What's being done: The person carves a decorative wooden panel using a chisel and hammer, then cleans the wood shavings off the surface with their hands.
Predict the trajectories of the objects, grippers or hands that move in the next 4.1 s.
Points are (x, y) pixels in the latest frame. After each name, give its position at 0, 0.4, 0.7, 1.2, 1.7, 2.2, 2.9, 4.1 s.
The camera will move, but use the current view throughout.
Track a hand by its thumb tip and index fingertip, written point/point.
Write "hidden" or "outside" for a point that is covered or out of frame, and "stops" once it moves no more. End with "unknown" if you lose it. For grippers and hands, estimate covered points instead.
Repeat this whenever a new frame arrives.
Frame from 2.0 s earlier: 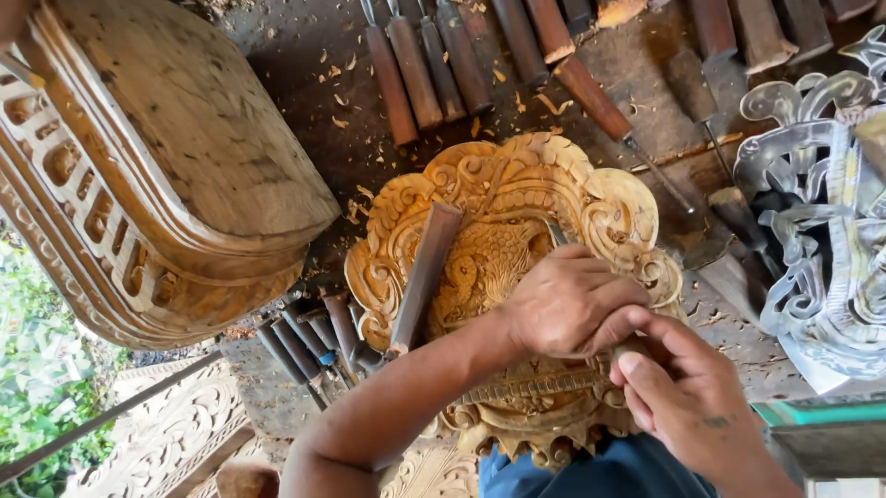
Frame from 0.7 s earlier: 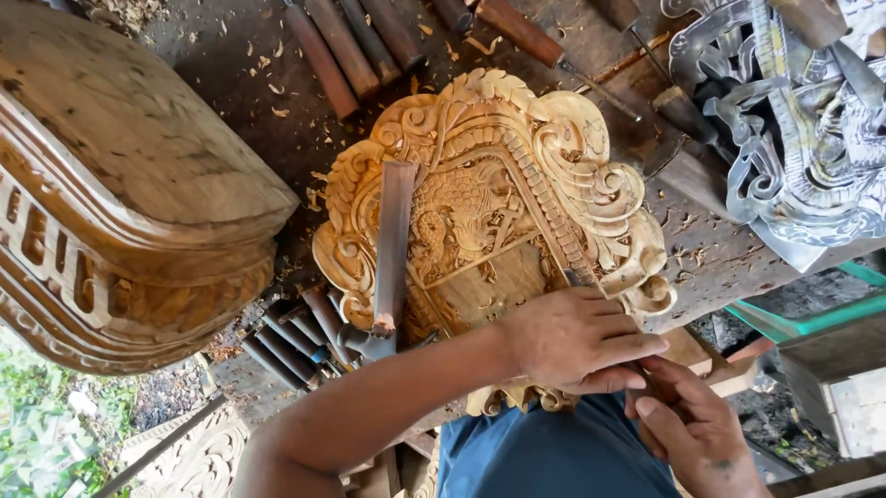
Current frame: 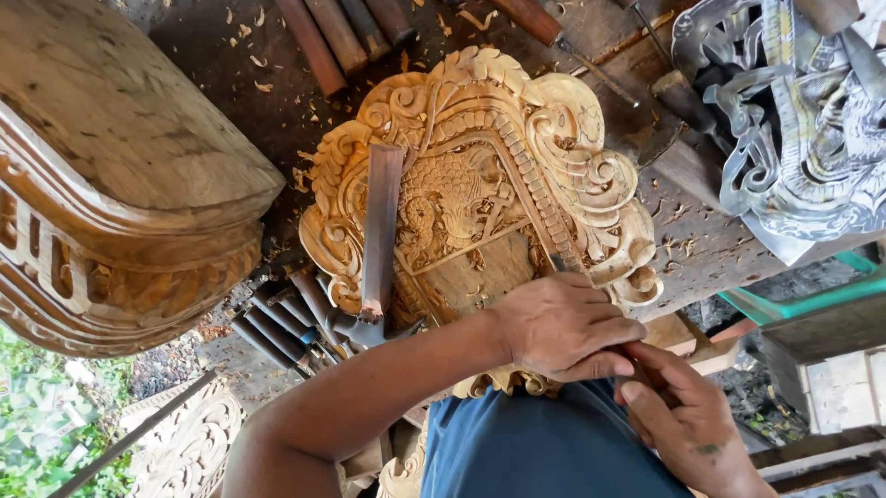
wooden-handled carving chisel: (601, 332) (597, 331) (686, 312) (487, 64) (487, 76) (491, 83) (504, 108) (508, 99)
left hand: (629, 366)/(631, 333) (637, 358)/(631, 331) (701, 331)/(701, 282) (385, 48)/outside (415, 51)/(456, 14) (423, 51)/(456, 21) (482, 49)/(479, 30) (464, 37)/(492, 36)
right hand: (630, 385)/(622, 345) (622, 394)/(618, 351) (734, 316)/(721, 254) (477, 43)/outside (464, 50)/outside (473, 52)/outside (497, 79)/(503, 22) (505, 94)/(515, 28)

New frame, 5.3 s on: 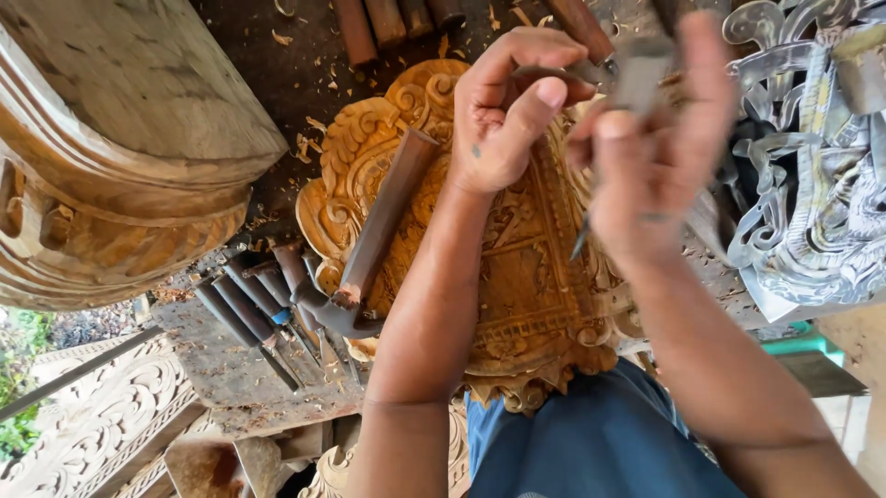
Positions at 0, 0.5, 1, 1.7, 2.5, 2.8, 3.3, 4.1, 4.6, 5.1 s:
wooden-handled carving chisel: (620, 131) (682, 328) (598, 404) (585, 401) (582, 404) (583, 405) (573, 394) (665, 247) (566, 166) (535, 192)
left hand: (547, 88)/(564, 64) (542, 356)/(566, 322) (605, 454)/(631, 422) (606, 446)/(623, 411) (614, 453)/(612, 415) (614, 461)/(601, 423) (613, 447)/(594, 417) (440, 295)/(428, 262) (440, 356)/(435, 345) (438, 351)/(434, 340)
right hand: (620, 115)/(689, 36) (713, 375)/(737, 362) (600, 453)/(606, 411) (582, 446)/(588, 411) (579, 449)/(587, 417) (579, 457)/(580, 427) (570, 443)/(578, 429) (733, 206)/(698, 194) (586, 130)/(559, 96) (547, 181)/(512, 128)

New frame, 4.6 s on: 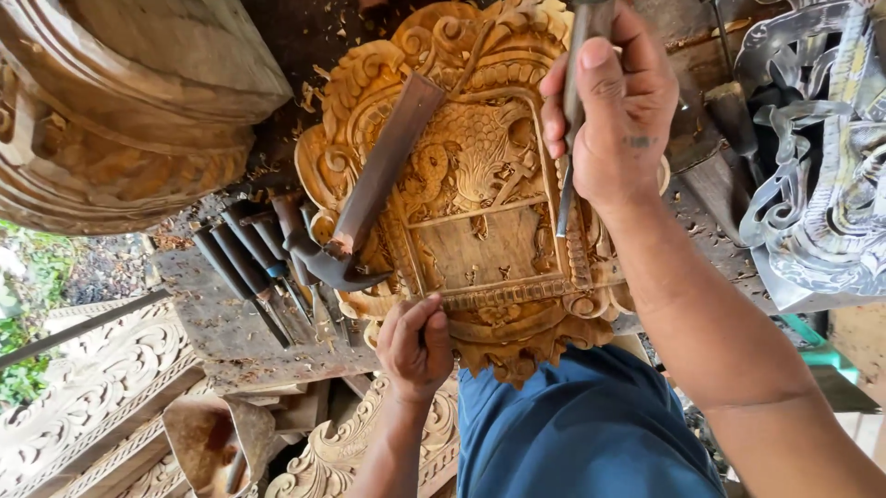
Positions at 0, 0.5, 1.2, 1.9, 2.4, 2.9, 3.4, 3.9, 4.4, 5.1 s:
wooden-handled carving chisel: (579, 104) (542, 124) (536, 129) (493, 225) (534, 158) (489, 230) (699, 261) (698, 268) (672, 261) (658, 109)
right hand: (603, 58)/(577, 24) (555, 108)/(521, 50) (545, 98)/(506, 55) (478, 256)/(433, 230) (545, 149)/(505, 105) (494, 255)/(451, 244) (844, 305)/(675, 262) (830, 319)/(669, 266) (755, 326)/(654, 257) (724, 62)/(657, 56)

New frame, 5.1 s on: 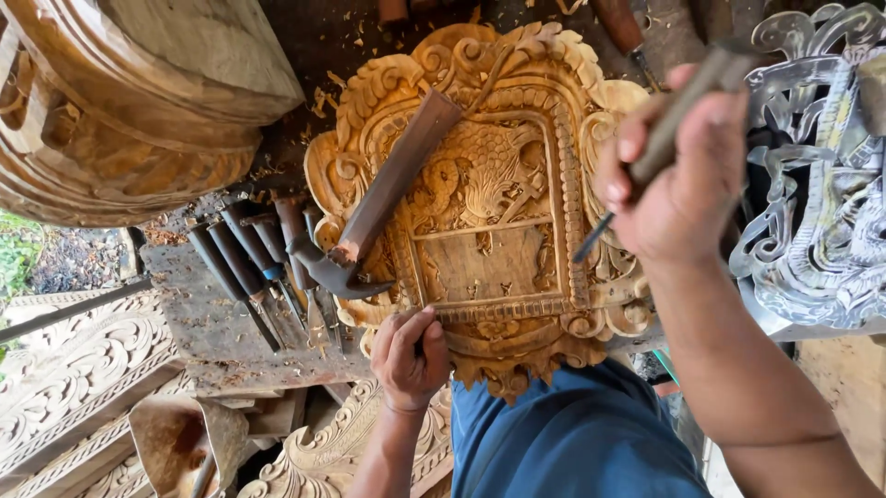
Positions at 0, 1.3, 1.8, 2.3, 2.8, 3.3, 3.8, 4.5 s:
wooden-handled carving chisel: (659, 149) (715, 216) (718, 210) (685, 217) (573, 99) (498, 148) (489, 166) (484, 314)
right hand: (723, 114)/(662, 100) (860, 242)/(698, 206) (839, 238)/(703, 200) (757, 273)/(669, 212) (579, 73)/(545, 68) (476, 182)/(449, 155) (472, 204)/(440, 175) (477, 352)/(426, 346)

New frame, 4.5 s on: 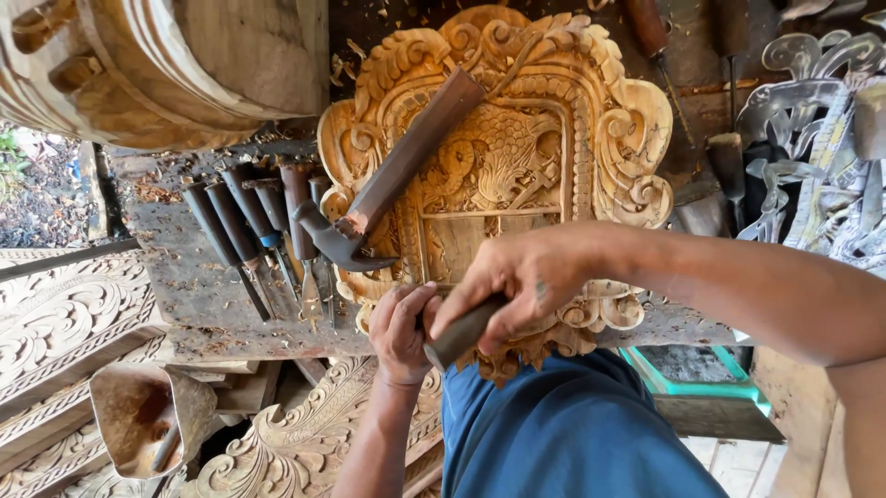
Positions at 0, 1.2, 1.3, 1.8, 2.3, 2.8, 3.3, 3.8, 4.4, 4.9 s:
wooden-handled carving chisel: (491, 307) (501, 196) (488, 199) (485, 324) (573, 146) (659, 333) (563, 348) (551, 337) (524, 336) (640, 393)
left hand: (446, 305)/(428, 285) (431, 296)/(429, 287) (432, 295)/(430, 286) (434, 292)/(427, 283) (432, 294)/(427, 284) (615, 394)/(636, 363) (590, 377)/(613, 343) (582, 371)/(611, 339) (554, 355)/(586, 344) (643, 395)/(663, 347)
right hand: (482, 344)/(431, 335) (500, 240)/(445, 206) (483, 233)/(428, 188) (472, 327)/(424, 307) (577, 127)/(543, 101) (696, 364)/(698, 352) (571, 393)/(562, 362) (552, 377)/(550, 349) (497, 376)/(506, 364) (642, 420)/(666, 374)

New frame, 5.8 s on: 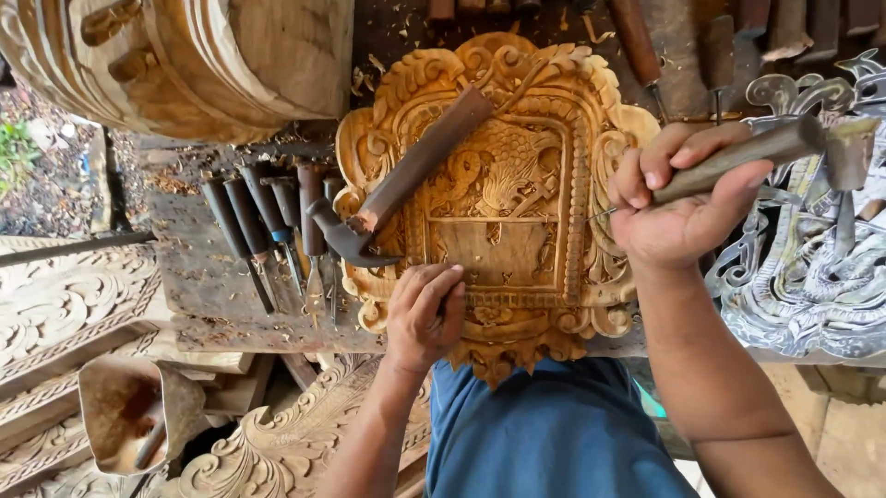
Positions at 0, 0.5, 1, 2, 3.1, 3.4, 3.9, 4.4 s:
wooden-handled carving chisel: (699, 174) (675, 171) (702, 146) (584, 100) (534, 108) (541, 107) (522, 131) (654, 136)
right hand: (770, 174)/(685, 171) (723, 182)/(654, 176) (768, 169)/(700, 128) (632, 42)/(563, 70) (538, 55)/(499, 86) (551, 63)/(511, 83) (529, 119)/(488, 135) (711, 122)/(629, 145)

